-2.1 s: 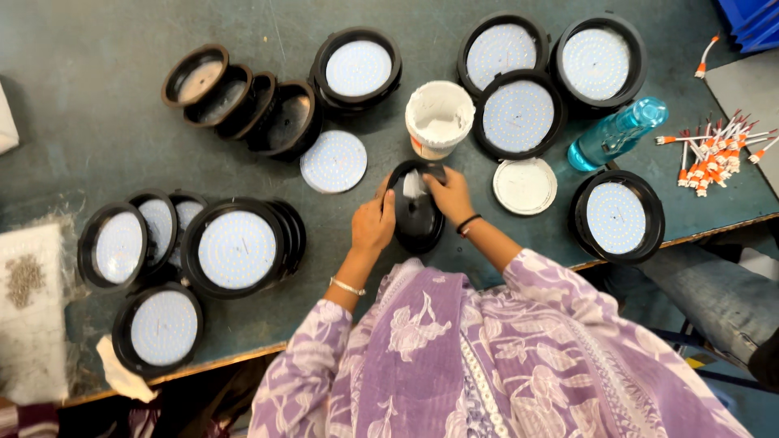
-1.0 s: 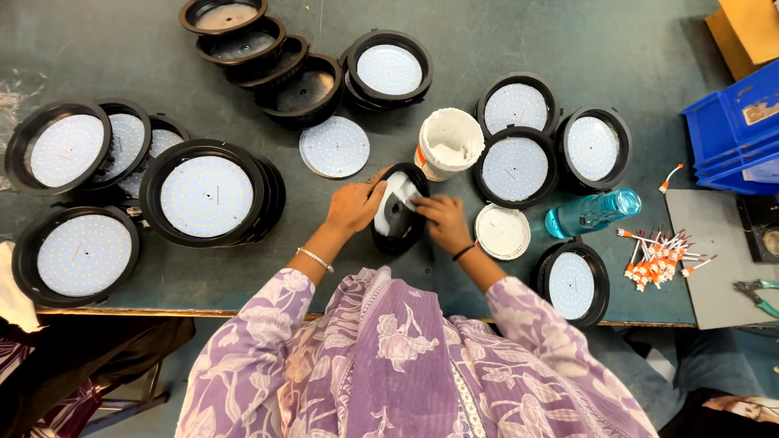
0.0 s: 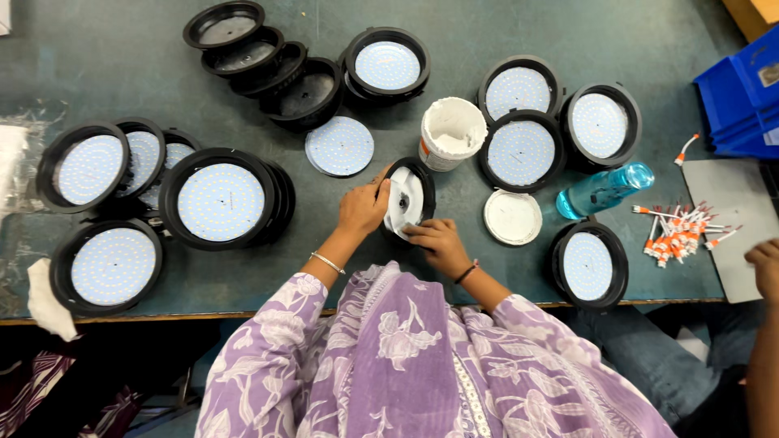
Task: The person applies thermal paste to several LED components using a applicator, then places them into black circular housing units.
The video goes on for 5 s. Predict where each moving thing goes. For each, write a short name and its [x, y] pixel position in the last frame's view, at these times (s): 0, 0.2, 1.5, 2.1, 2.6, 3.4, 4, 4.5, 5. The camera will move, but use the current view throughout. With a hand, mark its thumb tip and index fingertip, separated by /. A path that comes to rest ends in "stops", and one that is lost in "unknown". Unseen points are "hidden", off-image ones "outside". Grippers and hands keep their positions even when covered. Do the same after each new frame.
flat dark paste applicator: [408, 230] [412, 192] [446, 149] [442, 146] [430, 151] [440, 170] [419, 206] [429, 219] [416, 192]
round white LED board: [338, 146] [338, 146] [330, 154] [393, 188] [405, 190] [410, 201] [395, 200] [378, 183] [385, 191]
left hand: [386, 182]/[388, 171] [384, 183]/[387, 164] [359, 171]/[313, 125] [358, 165]/[402, 176] [368, 170]/[410, 175] [399, 201]/[401, 158] [374, 178]/[392, 173] [338, 153]/[387, 152] [349, 160]/[378, 150]
right hand: [424, 247]/[412, 241] [427, 205]/[414, 197] [459, 159]/[450, 150] [447, 151]/[437, 144] [428, 160]/[423, 146] [429, 174]/[429, 163] [408, 212]/[403, 204] [436, 226]/[422, 220] [423, 203]/[413, 196]

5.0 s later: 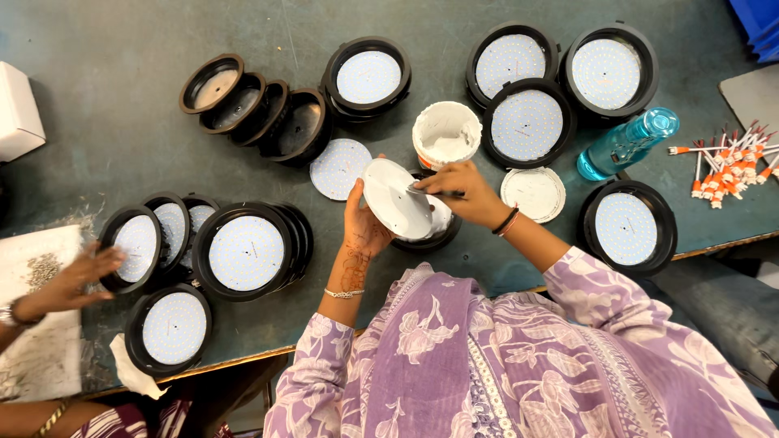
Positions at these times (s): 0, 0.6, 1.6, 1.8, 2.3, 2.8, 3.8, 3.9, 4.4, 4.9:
flat dark paste applicator: [428, 191] [429, 212] [459, 211] [499, 194] [518, 191] [509, 180] [388, 138] [390, 142] [406, 149] [418, 146]
black circular housing: [425, 213] [425, 213] [425, 213] [425, 213] [424, 211] [289, 197] [26, 252] stops
black circular housing: [212, 84] [212, 84] [212, 84] [212, 84] [212, 84] [212, 84] [212, 84] [98, 70] [106, 75] [399, 220]
round white LED board: [397, 198] [389, 197] [401, 195] [418, 205] [425, 210] [297, 197] [24, 257] stops
left hand: [355, 178]/[383, 160] [389, 196]/[343, 163] [412, 195]/[381, 164] [445, 233]/[420, 188] [422, 226]/[407, 185] [267, 209]/[252, 197] [127, 132]/[87, 109] [144, 120]/[112, 104] [133, 143]/[114, 140] [384, 260]/[373, 243]
right hand: [438, 200]/[427, 196] [424, 218]/[413, 206] [456, 216]/[449, 211] [494, 200]/[490, 192] [513, 198]/[514, 184] [508, 191]/[511, 175] [389, 138]/[385, 133] [390, 144]/[388, 141] [413, 150]/[404, 150] [425, 161]/[418, 149]

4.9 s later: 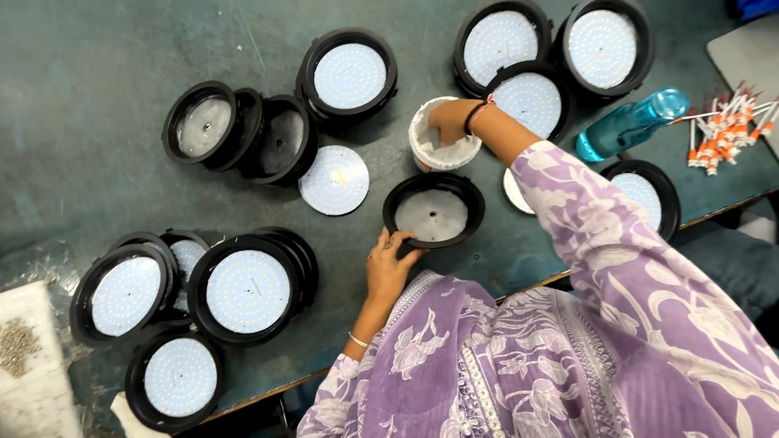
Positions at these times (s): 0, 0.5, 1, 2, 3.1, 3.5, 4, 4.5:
flat dark paste applicator: [435, 134] [445, 137] [433, 199] [442, 199] [435, 199] [446, 230] [423, 215] [435, 207]
black circular housing: [433, 211] [439, 218] [439, 221] [438, 224] [432, 227] stops
left hand: [424, 250]/[411, 236] [430, 257]/[420, 243] [411, 211]/[407, 199] [406, 204]/[403, 198] [405, 202]/[400, 194] [400, 200]/[395, 194] [400, 206]/[394, 199] [397, 206]/[391, 200]
right hand: [444, 148]/[434, 137] [449, 150]/[438, 148] [446, 211]/[435, 204] [450, 198]/[448, 189] [455, 205]/[440, 209] [455, 242]/[445, 233] [432, 214]/[416, 209] [454, 212]/[437, 211]

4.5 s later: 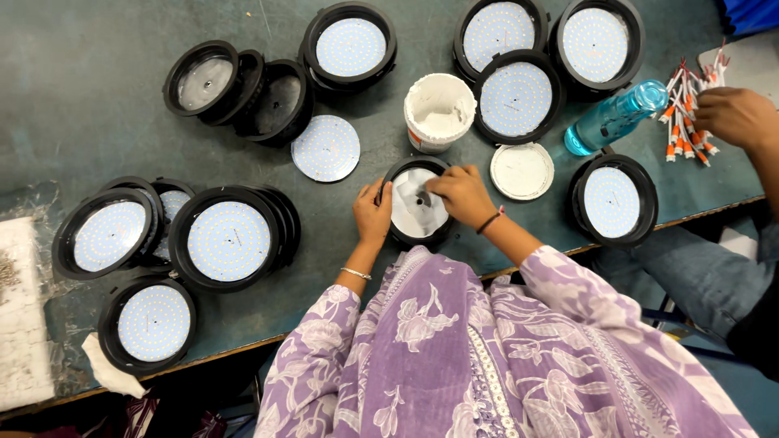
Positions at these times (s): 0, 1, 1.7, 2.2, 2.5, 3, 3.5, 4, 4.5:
flat dark paste applicator: [427, 190] [429, 138] [427, 119] [429, 103] [402, 143] [434, 146] [420, 162] [418, 198] [423, 171]
round white LED board: [325, 147] [329, 156] [411, 151] [404, 159] [401, 170] [401, 180] [402, 178] [388, 172] [388, 172]
left hand: [389, 185]/[383, 179] [363, 171]/[313, 154] [384, 145]/[412, 137] [374, 153]/[408, 144] [369, 166]/[401, 158] [386, 193]/[386, 144] [391, 183]/[383, 141] [351, 160]/[390, 149] [352, 159]/[374, 139]
right hand: [445, 197]/[429, 194] [429, 138]/[427, 135] [429, 130]/[421, 121] [432, 119]/[424, 111] [409, 156]/[400, 144] [435, 144]/[433, 141] [412, 172]/[405, 158] [439, 206]/[424, 205] [428, 177]/[420, 173]

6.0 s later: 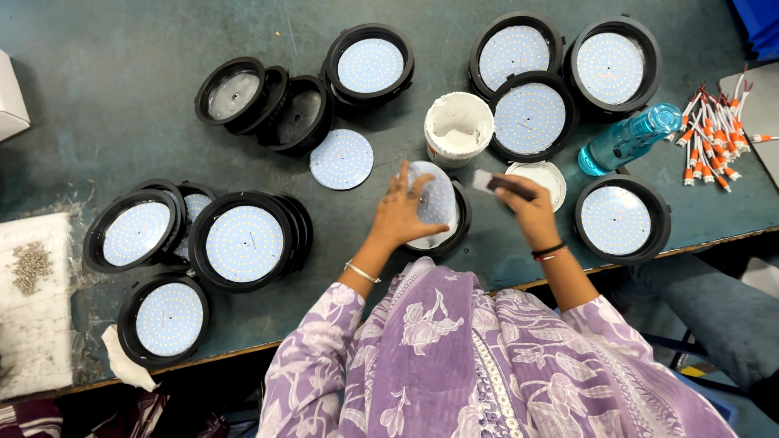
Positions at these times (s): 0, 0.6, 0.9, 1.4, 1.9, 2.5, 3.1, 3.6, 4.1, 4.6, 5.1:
flat dark paste applicator: [502, 185] [515, 173] [504, 168] [514, 160] [443, 135] [443, 136] [448, 139] [430, 152] [404, 203] [435, 194] [406, 248]
black circular housing: [432, 219] [407, 216] [214, 226] [91, 258] [101, 259] stops
black circular housing: [231, 91] [231, 91] [231, 91] [231, 91] [200, 103] [329, 187] [414, 211] [407, 208] [404, 215] stops
round white LED board: [431, 201] [409, 217] [203, 234] [89, 261] [106, 261] stops
left hand: [445, 230]/[430, 175] [381, 205]/[372, 186] [189, 240]/[173, 228] [90, 272]/[25, 298] [229, 131]/[206, 127] [323, 237]/[304, 221] [420, 250]/[400, 236] [382, 207]/[365, 188] [382, 206]/[377, 191] [383, 208]/[382, 191] [374, 200]/[377, 188]
right hand: [498, 194]/[495, 182] [513, 183]/[516, 168] [503, 174]/[507, 158] [511, 168]/[514, 154] [447, 139]/[439, 133] [447, 144]/[445, 141] [451, 151]/[446, 142] [436, 157]/[427, 151] [410, 224]/[399, 211] [431, 194]/[434, 187] [424, 264]/[410, 260]

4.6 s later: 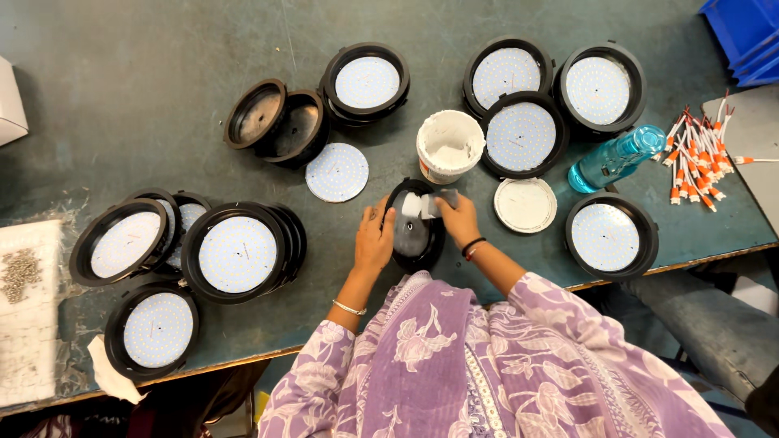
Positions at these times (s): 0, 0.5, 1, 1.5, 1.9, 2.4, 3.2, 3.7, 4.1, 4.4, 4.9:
flat dark paste applicator: [441, 201] [411, 252] [418, 206] [416, 240] [409, 230] [411, 216] [454, 149] [449, 144] [446, 143] [440, 165] [445, 190]
round white LED board: [336, 172] [336, 172] [336, 172] [336, 172] [336, 172] [336, 172] [344, 173] [437, 182] [436, 177] [423, 199] [407, 209]
left hand: [391, 211]/[390, 194] [382, 202]/[385, 191] [390, 209]/[389, 191] [383, 205]/[379, 187] [381, 206]/[377, 189] [379, 208]/[376, 191] [374, 184]/[325, 161] [409, 171]/[437, 169] [406, 167]/[438, 164] [387, 193]/[428, 189] [382, 209]/[411, 195]
right hand: [436, 200]/[439, 193] [427, 269]/[414, 264] [437, 219]/[425, 216] [414, 245]/[407, 235] [422, 243]/[407, 238] [422, 221]/[409, 216] [467, 155]/[455, 150] [452, 155]/[448, 149] [454, 153]/[449, 146] [442, 171]/[438, 159] [442, 194]/[440, 185]

